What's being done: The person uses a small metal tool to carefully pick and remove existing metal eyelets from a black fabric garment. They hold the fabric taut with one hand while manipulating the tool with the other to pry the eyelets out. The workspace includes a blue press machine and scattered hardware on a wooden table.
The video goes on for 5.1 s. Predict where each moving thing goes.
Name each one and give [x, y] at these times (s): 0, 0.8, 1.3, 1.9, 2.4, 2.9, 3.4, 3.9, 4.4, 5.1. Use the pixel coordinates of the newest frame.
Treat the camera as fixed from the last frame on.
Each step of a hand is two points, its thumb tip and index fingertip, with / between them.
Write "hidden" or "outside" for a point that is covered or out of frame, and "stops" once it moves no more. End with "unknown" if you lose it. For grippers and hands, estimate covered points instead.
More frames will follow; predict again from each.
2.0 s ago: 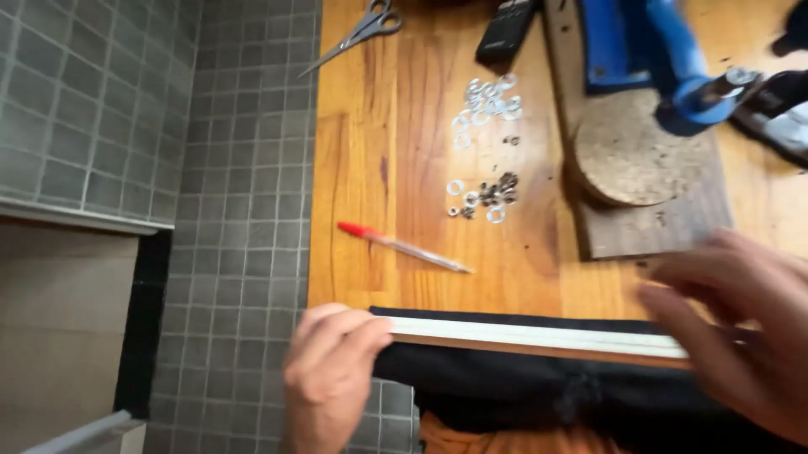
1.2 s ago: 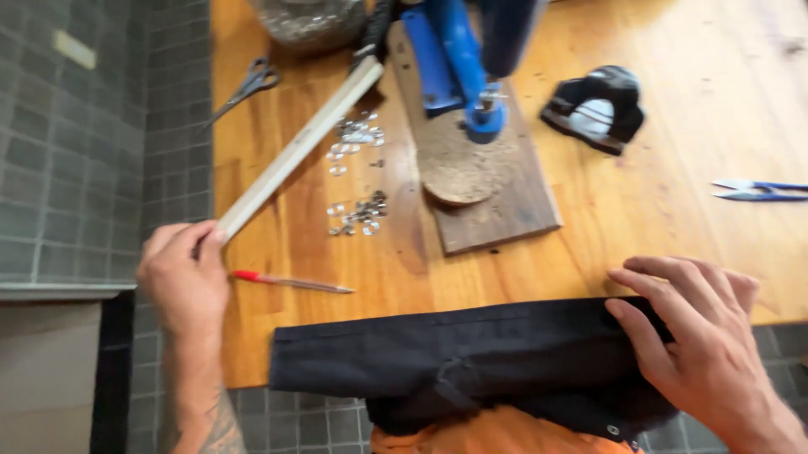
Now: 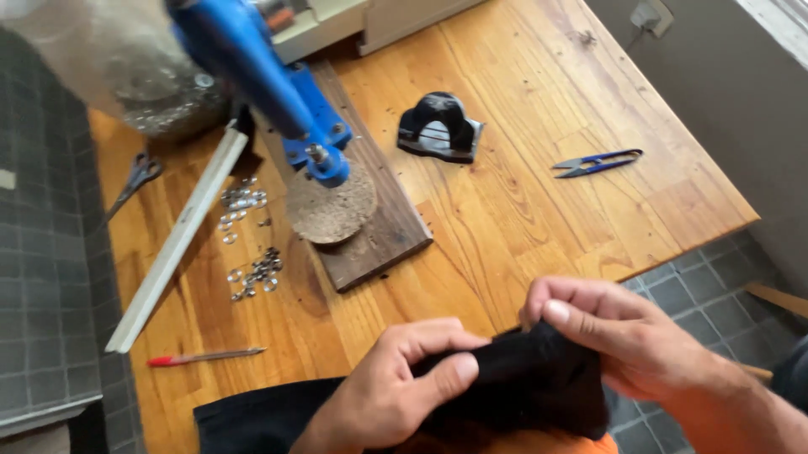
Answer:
black fabric garment: [505, 388] [497, 374] [504, 369] [518, 369] stops
blue thread snips: [598, 163] [589, 164] [595, 284] [537, 429] [537, 428] [539, 426] [539, 425] [540, 426] [538, 419] [535, 416]
left hand: [476, 366]/[501, 358] [431, 380]/[451, 397] [446, 361]/[440, 393] [474, 378]/[471, 415] [483, 383]/[484, 414] [490, 383]/[497, 405] [490, 382]/[497, 402] [492, 381]/[496, 410] [490, 377]/[482, 415] [485, 375]/[476, 411]
right hand: [545, 304]/[537, 331] [592, 172]/[592, 126] [601, 298]/[583, 278] [520, 430]/[532, 390] [522, 426]/[535, 396] [524, 422]/[536, 397] [525, 417]/[534, 395] [525, 422]/[532, 394] [526, 416]/[539, 382] [532, 419]/[532, 387]

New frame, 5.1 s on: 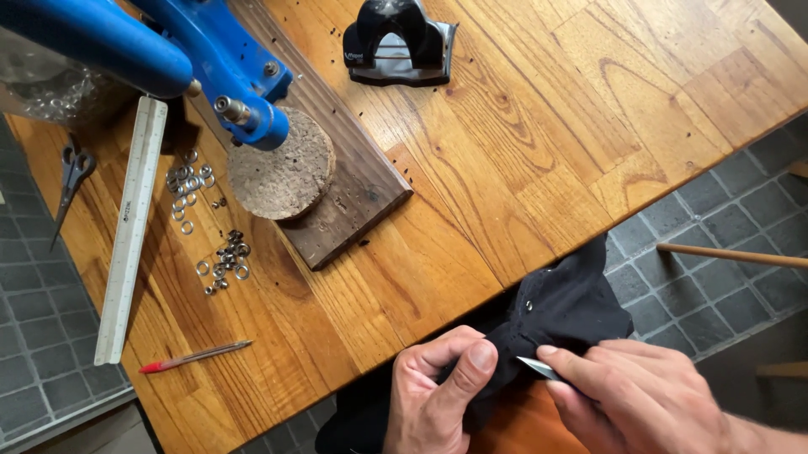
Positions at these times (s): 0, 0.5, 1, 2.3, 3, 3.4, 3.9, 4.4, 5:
black fabric garment: [537, 318] [538, 316] [541, 314] [527, 319] [535, 338] [517, 334] [520, 330] [522, 337] [511, 320]
blue thread snips: [555, 376] [561, 373] [561, 367] [561, 325] [616, 231] [602, 228] [593, 240] [495, 147] [541, 372]
left hand: [490, 344]/[486, 382] [495, 347]/[493, 379] [499, 343]/[484, 366] [506, 316]/[516, 338] [481, 333]/[495, 347] [453, 326]/[452, 345] [482, 355]/[485, 365] [441, 362]/[446, 390] [460, 334]/[460, 372]
right hand: [551, 384]/[548, 349] [542, 380]/[547, 336] [539, 367]/[545, 336] [544, 326]/[548, 297] [592, 242]/[605, 210] [583, 236]/[597, 216] [573, 250]/[593, 219] [495, 152]/[499, 100] [511, 364]/[525, 330]

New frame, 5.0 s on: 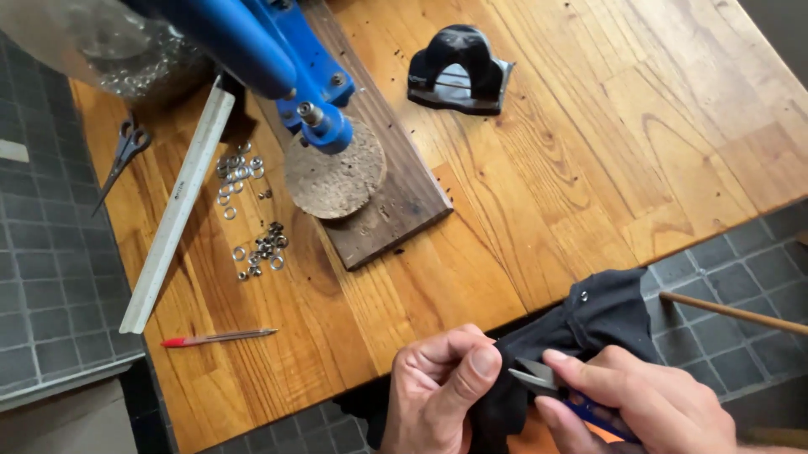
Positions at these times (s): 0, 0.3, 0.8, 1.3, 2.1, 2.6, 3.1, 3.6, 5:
black fabric garment: [543, 343] [561, 340] [563, 339] [553, 340] [553, 339] [551, 337] [548, 335] [551, 336] [569, 337]
blue thread snips: [566, 395] [575, 399] [575, 394] [554, 373] [555, 371] [552, 366] [551, 368] [552, 372] [565, 385]
left hand: [495, 349]/[488, 386] [502, 350]/[500, 380] [508, 351]/[505, 367] [506, 347]/[507, 363] [516, 347]/[515, 359] [518, 349]/[518, 360] [519, 347]/[522, 361] [519, 348]/[519, 366] [515, 345]/[513, 364]
right hand: [536, 384]/[554, 354] [544, 384]/[559, 358] [550, 388]/[561, 357] [571, 383]/[550, 390] [572, 376]/[558, 394] [569, 373]/[557, 393] [575, 373]/[546, 393] [567, 379]/[561, 414] [552, 384]/[570, 373]

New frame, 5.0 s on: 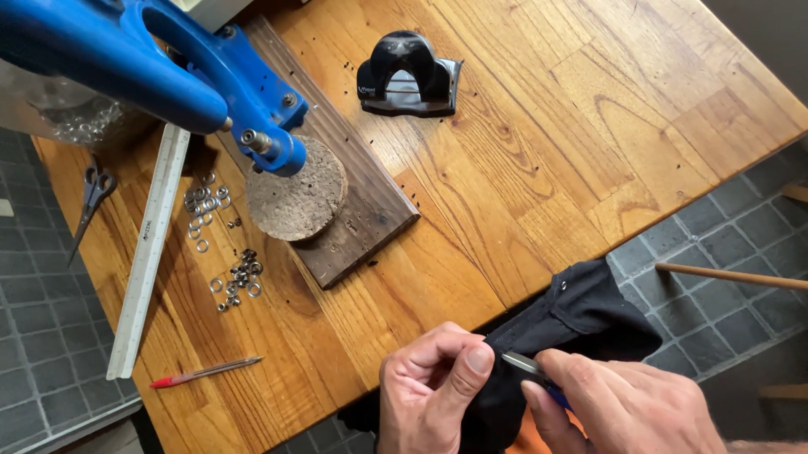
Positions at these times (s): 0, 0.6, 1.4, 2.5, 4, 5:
black fabric garment: [540, 333] [536, 333] [533, 337] [471, 402] [494, 322] [497, 315]
blue thread snips: [545, 381] [556, 376] [532, 369] [438, 303] [503, 361] [507, 358]
left hand: [486, 348]/[491, 367] [481, 339]/[483, 364] [486, 349]/[488, 373] [407, 413]/[419, 398] [448, 361]/[453, 359] [449, 363]/[459, 355]
right hand: [533, 381]/[549, 367] [541, 389]/[547, 355] [550, 382]/[546, 405] [448, 310]/[419, 310] [495, 376]/[493, 337] [504, 372]/[492, 325]

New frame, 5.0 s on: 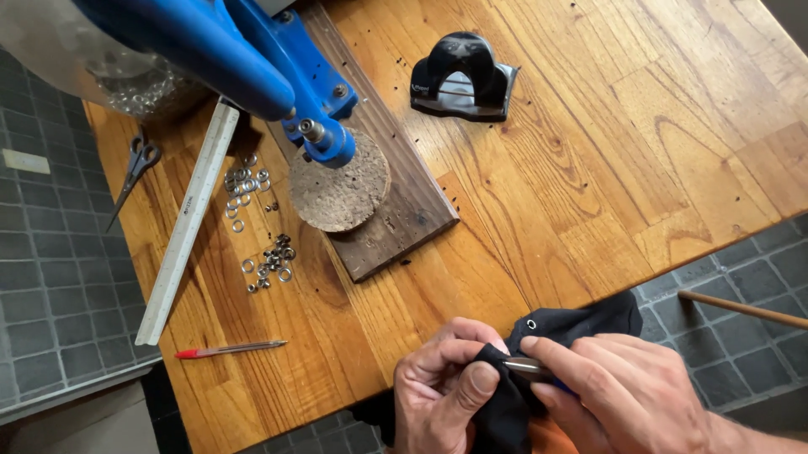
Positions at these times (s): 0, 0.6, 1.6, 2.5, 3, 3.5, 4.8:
black fabric garment: [540, 330] [531, 330] [536, 333] [537, 335] [541, 336] [544, 332] [508, 391]
blue thread snips: [545, 375] [546, 370] [547, 372] [554, 377] [559, 380] [553, 373] [585, 294]
left hand: [488, 372]/[496, 366] [490, 369]/[503, 372] [497, 367]/[505, 373] [501, 372]/[506, 370] [503, 372]/[504, 366] [505, 370]/[508, 363] [446, 379]/[448, 389]
right hand: [540, 388]/[533, 339] [543, 388]/[532, 337] [549, 387]/[542, 343] [549, 393]/[541, 348] [550, 397]/[547, 357] [550, 390]/[540, 357] [609, 311]/[560, 287]

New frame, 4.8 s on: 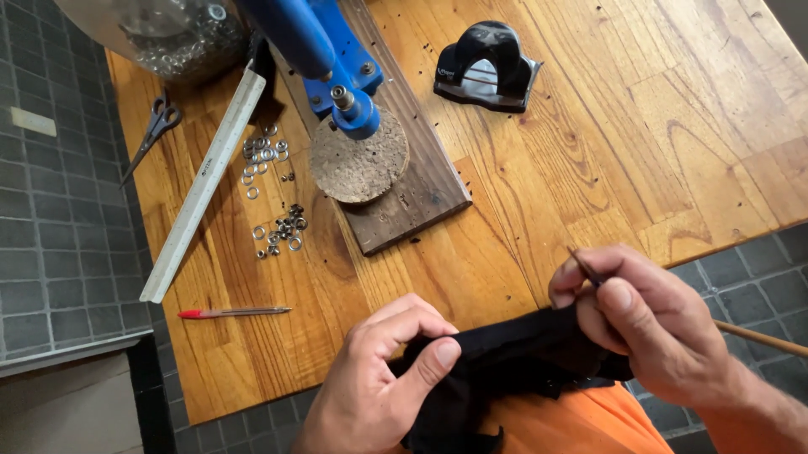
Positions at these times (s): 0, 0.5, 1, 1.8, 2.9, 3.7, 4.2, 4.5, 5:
black fabric garment: [511, 359] [502, 351] [505, 362] [540, 318] [541, 310] [539, 309] stops
blue thread snips: [591, 275] [588, 254] [578, 261] [557, 381] [543, 365] [529, 348] [525, 349] [530, 347] [534, 353]
left hand: [455, 340]/[453, 354] [437, 339]/[433, 364] [461, 367]/[462, 376] [482, 345]/[485, 348] [484, 341]/[488, 339] [484, 334]/[484, 335] [484, 333]/[485, 337] [480, 330]/[488, 337] [483, 330]/[496, 337]
right hand: [614, 291]/[567, 269] [607, 257]/[560, 256] [585, 280]/[558, 256] [552, 394]/[545, 336] [542, 377]/[535, 331] [534, 362]/[533, 339] [530, 361]/[537, 348] [534, 367]/[535, 337] [536, 370]/[535, 333]

